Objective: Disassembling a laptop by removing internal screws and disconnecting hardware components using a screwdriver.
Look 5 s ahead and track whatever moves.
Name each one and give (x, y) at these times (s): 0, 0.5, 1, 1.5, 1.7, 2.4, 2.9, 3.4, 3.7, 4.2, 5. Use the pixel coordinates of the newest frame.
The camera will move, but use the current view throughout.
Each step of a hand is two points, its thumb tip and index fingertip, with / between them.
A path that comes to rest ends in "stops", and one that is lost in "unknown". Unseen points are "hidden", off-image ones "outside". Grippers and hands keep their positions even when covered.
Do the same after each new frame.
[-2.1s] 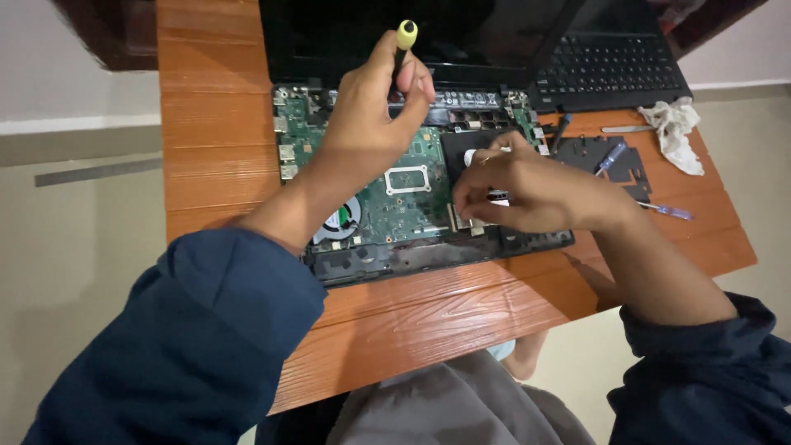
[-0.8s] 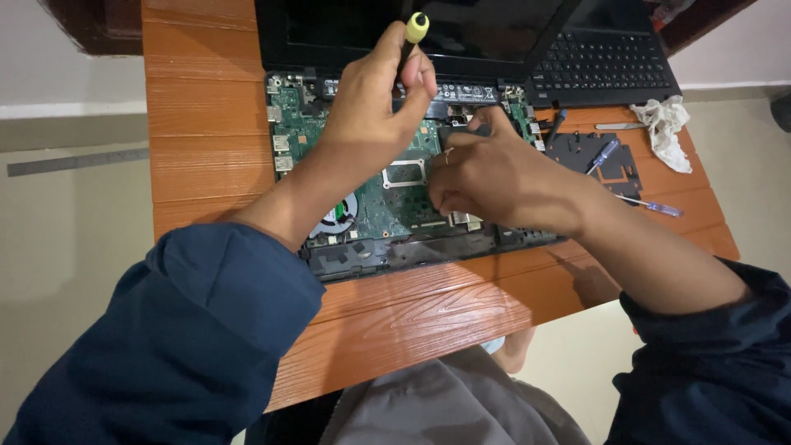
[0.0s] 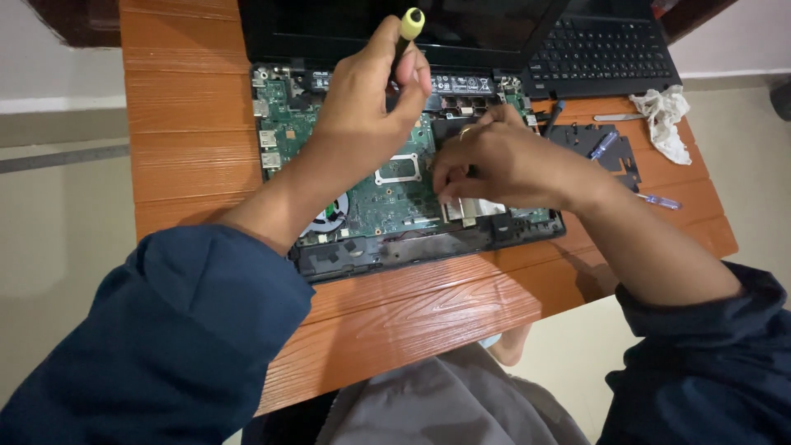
black screwdriver with yellow cap: (405, 42) (501, 134) (478, 101) (435, 81) (415, 78) (403, 84) (403, 89) (404, 91) (403, 96) (442, 104) (398, 69)
left hand: (420, 75)/(402, 81) (482, 165)/(492, 133) (475, 127)/(486, 128) (447, 117)/(456, 112) (431, 127)/(448, 110) (426, 124)/(438, 106) (425, 126)/(437, 109) (428, 128)/(440, 113) (426, 134)/(439, 117) (464, 153)/(461, 133) (465, 100)/(419, 96)
right hand: (441, 198)/(445, 199) (505, 144)/(489, 108) (624, 126)/(612, 121) (634, 125)/(626, 121) (621, 123)/(617, 119) (592, 118)/(586, 116) (603, 119)/(587, 126) (625, 106)/(622, 113) (643, 101)/(655, 94) (639, 116)/(649, 118) (470, 97)/(483, 105)

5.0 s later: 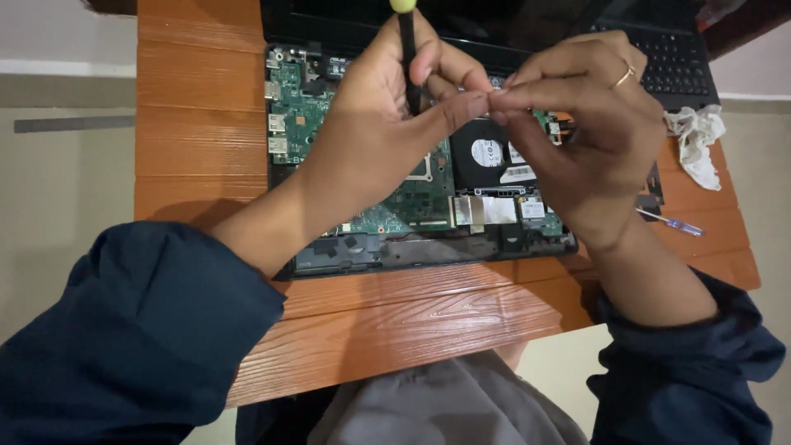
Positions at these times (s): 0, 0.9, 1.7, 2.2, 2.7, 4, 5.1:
black screwdriver with yellow cap: (408, 52) (324, 38) (321, 41) (323, 41) (325, 42) hidden hidden
left hand: (479, 93)/(429, 84) outside/(369, 37) outside/(327, 49) unknown
right hand: (487, 91)/(499, 102) (363, 172)/(368, 178) (321, 141)/(324, 161) (346, 165)/(337, 169) (363, 183)/(343, 170) (633, 135)/(624, 125) (682, 111)/(681, 113)

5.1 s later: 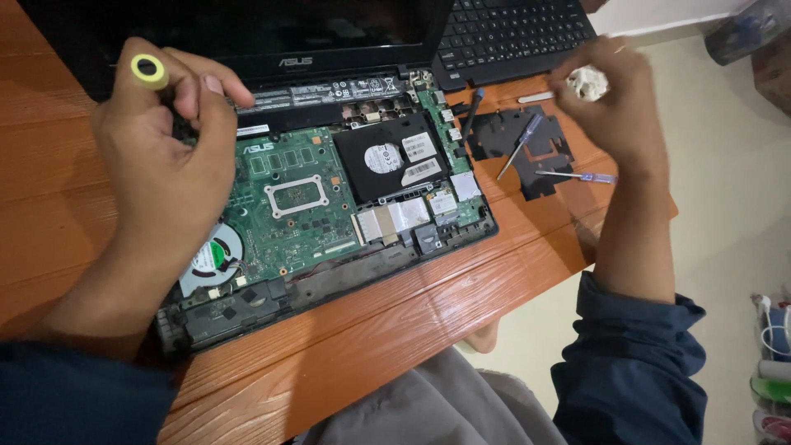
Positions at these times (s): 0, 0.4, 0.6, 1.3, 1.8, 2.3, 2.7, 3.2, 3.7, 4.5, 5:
black screwdriver with yellow cap: hidden hidden hidden (139, 92) (142, 90) (249, 90) (370, 228) (371, 188) (373, 191) (370, 185) (386, 198)
left hand: (206, 74)/(192, 108) (197, 68)/(177, 101) (178, 71)/(156, 92) (173, 75)/(157, 103) (179, 79)/(161, 108) (287, 134)/(271, 136) (370, 243)/(378, 211) (351, 220)/(354, 171) (358, 228)/(349, 192) (355, 223)/(342, 196) (371, 235)/(357, 217)
right hand: (556, 81)/(554, 85) (469, 127)/(478, 128) (370, 196)/(371, 197) (258, 264)/(262, 275) (279, 274)/(270, 280) (346, 140)/(337, 90) (372, 265)/(337, 217) (369, 209)/(373, 183) (370, 207)/(376, 180) (365, 203)/(382, 173) (363, 197)/(383, 193)

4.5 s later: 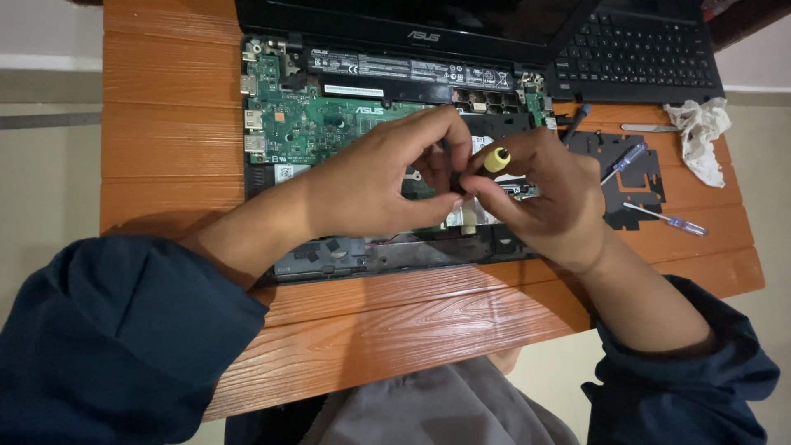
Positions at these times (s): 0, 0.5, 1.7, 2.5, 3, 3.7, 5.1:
black screwdriver with yellow cap: (482, 168) (492, 185) (480, 182) (486, 185) (491, 181) (495, 182) (499, 183)
left hand: (462, 201)/(459, 171) (465, 218)/(458, 197) (445, 204)/(470, 205) (464, 212)/(460, 206) (462, 208)/(478, 196) (470, 212)/(480, 195) (475, 214)/(477, 202)
right hand: (465, 186)/(492, 160) (467, 179)/(489, 180) (493, 171)/(485, 156) (491, 183)/(506, 162) (528, 192)/(515, 149) (506, 195)/(509, 159) (479, 203)/(523, 172)

